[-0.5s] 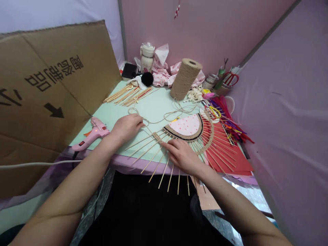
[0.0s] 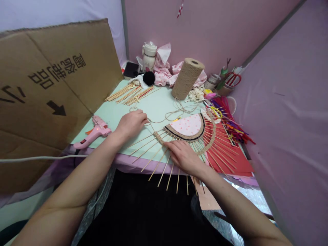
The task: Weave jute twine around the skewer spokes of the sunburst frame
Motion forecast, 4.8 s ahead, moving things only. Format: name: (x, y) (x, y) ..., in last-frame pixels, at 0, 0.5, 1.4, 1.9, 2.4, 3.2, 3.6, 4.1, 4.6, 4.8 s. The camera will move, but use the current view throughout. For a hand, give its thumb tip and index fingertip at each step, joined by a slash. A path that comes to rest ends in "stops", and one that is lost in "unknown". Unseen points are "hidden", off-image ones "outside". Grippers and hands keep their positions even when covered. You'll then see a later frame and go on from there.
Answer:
jute twine strand: (151, 124) (151, 124) (138, 130) (136, 136) (136, 134) (152, 125) (157, 128) stops
left hand: (147, 120)/(145, 123) (147, 120)/(146, 122) (133, 145)/(132, 148) (126, 156)/(128, 159) (122, 148)/(125, 152) (139, 121)/(152, 116) (150, 130)/(153, 132) (152, 129)/(151, 133) stops
right hand: (171, 152)/(162, 144) (168, 151)/(160, 141) (167, 151)/(159, 141) (167, 151)/(159, 141) (167, 151)/(160, 141) (167, 151)/(159, 140) (166, 151)/(159, 140) (167, 151)/(159, 141) (170, 143)/(164, 136) (179, 143)/(173, 139)

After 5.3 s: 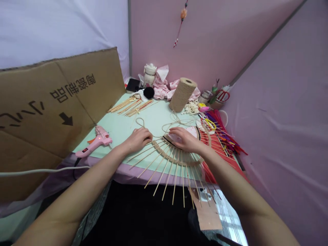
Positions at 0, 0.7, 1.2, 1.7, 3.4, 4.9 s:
sunburst frame with skewer spokes: (183, 150) (182, 149) (184, 150) (189, 149) (198, 135) (198, 91)
jute twine strand: (156, 137) (156, 137) (157, 138) (161, 144) (184, 134) (182, 127)
left hand: (152, 139)/(151, 141) (151, 139)/(151, 141) (153, 138)/(153, 141) (158, 137)/(160, 140) (168, 121)/(169, 124) (158, 103)/(160, 109)
right hand: (173, 141)/(169, 134) (167, 137)/(169, 135) (170, 135)/(171, 136) (174, 133)/(176, 134) (254, 232)/(234, 224) (200, 114)/(196, 113)

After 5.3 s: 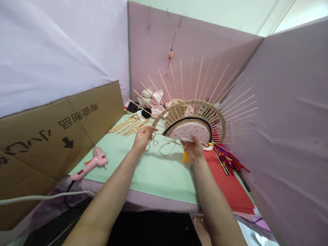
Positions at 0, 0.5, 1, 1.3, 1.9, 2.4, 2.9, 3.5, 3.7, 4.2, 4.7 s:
pink hot glue gun: (95, 161) (95, 161) (95, 161) (96, 161) (102, 149) (132, 144) (135, 143) (135, 144) (135, 144) (134, 144) (124, 146)
jute twine strand: (164, 146) (160, 142) (146, 145) stops
left hand: (152, 125)/(155, 131) (152, 135)/(152, 136) (131, 148)/(131, 141) (94, 169)/(97, 151) (102, 154)/(102, 146) (139, 147)/(145, 149) (141, 145)/(146, 150) (141, 146)/(146, 151) (141, 145)/(146, 151) (140, 145)/(145, 151) (134, 148)/(132, 150)

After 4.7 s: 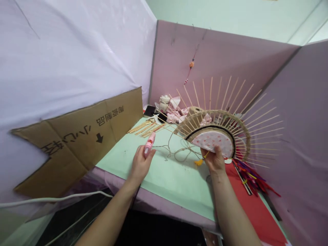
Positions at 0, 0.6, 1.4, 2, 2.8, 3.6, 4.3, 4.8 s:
pink hot glue gun: (149, 146) (131, 152) stops
jute twine strand: (169, 148) (169, 148) (174, 141) (166, 132) (159, 142) (180, 148) (184, 142) (181, 141)
left hand: (153, 149)/(150, 151) (144, 147)/(142, 140) (171, 139)/(172, 137) (158, 132)/(160, 126) (151, 128)/(146, 124) (178, 143)/(171, 140) (176, 134)/(173, 134) (175, 134)/(171, 135)

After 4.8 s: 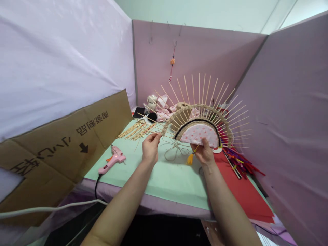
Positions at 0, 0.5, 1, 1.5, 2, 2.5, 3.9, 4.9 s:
sunburst frame with skewer spokes: (198, 119) (198, 119) (195, 120) (194, 120) (194, 121) (193, 121) (194, 121) (191, 122)
jute twine strand: (162, 140) (160, 142) (158, 146) (157, 146) stops
left hand: (162, 133)/(159, 135) (161, 137)/(158, 138) (159, 137)/(155, 139) (157, 136)/(156, 140) (155, 139)/(147, 140) (155, 140)/(145, 139) (151, 140)/(145, 139) (151, 139)/(144, 142)
right hand: (202, 136)/(203, 135) (200, 136)/(201, 135) (197, 138)/(199, 137) (196, 138)/(198, 137) (196, 138)/(197, 136) (196, 138)/(198, 136) (195, 139)/(197, 137) (192, 140)/(194, 137)

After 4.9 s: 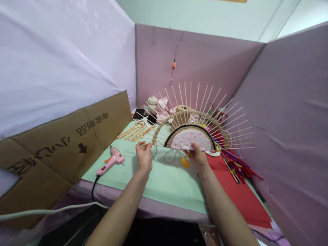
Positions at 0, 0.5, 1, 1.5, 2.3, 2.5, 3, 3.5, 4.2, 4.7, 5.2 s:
sunburst frame with skewer spokes: (191, 124) (192, 124) (196, 124) (198, 123) (198, 124) (197, 123) (197, 123) (197, 124) (195, 125) (192, 125) (196, 124)
jute twine strand: (155, 150) (155, 149) (153, 151) (154, 148) (154, 134) (155, 131) (145, 130) (144, 134) (144, 133) (150, 138) (173, 148)
left hand: (151, 141)/(144, 143) (150, 140)/(148, 141) (150, 147)/(148, 140) (151, 143)/(152, 148) unknown
right hand: (192, 143)/(194, 140) (193, 142)/(196, 139) (199, 140)/(200, 138) (201, 139)/(201, 137) (202, 140)/(202, 138) (202, 140)/(203, 138) (199, 140)/(202, 137) (198, 140)/(201, 137) (196, 141)/(198, 138) (195, 141)/(196, 138) (199, 140)/(200, 136)

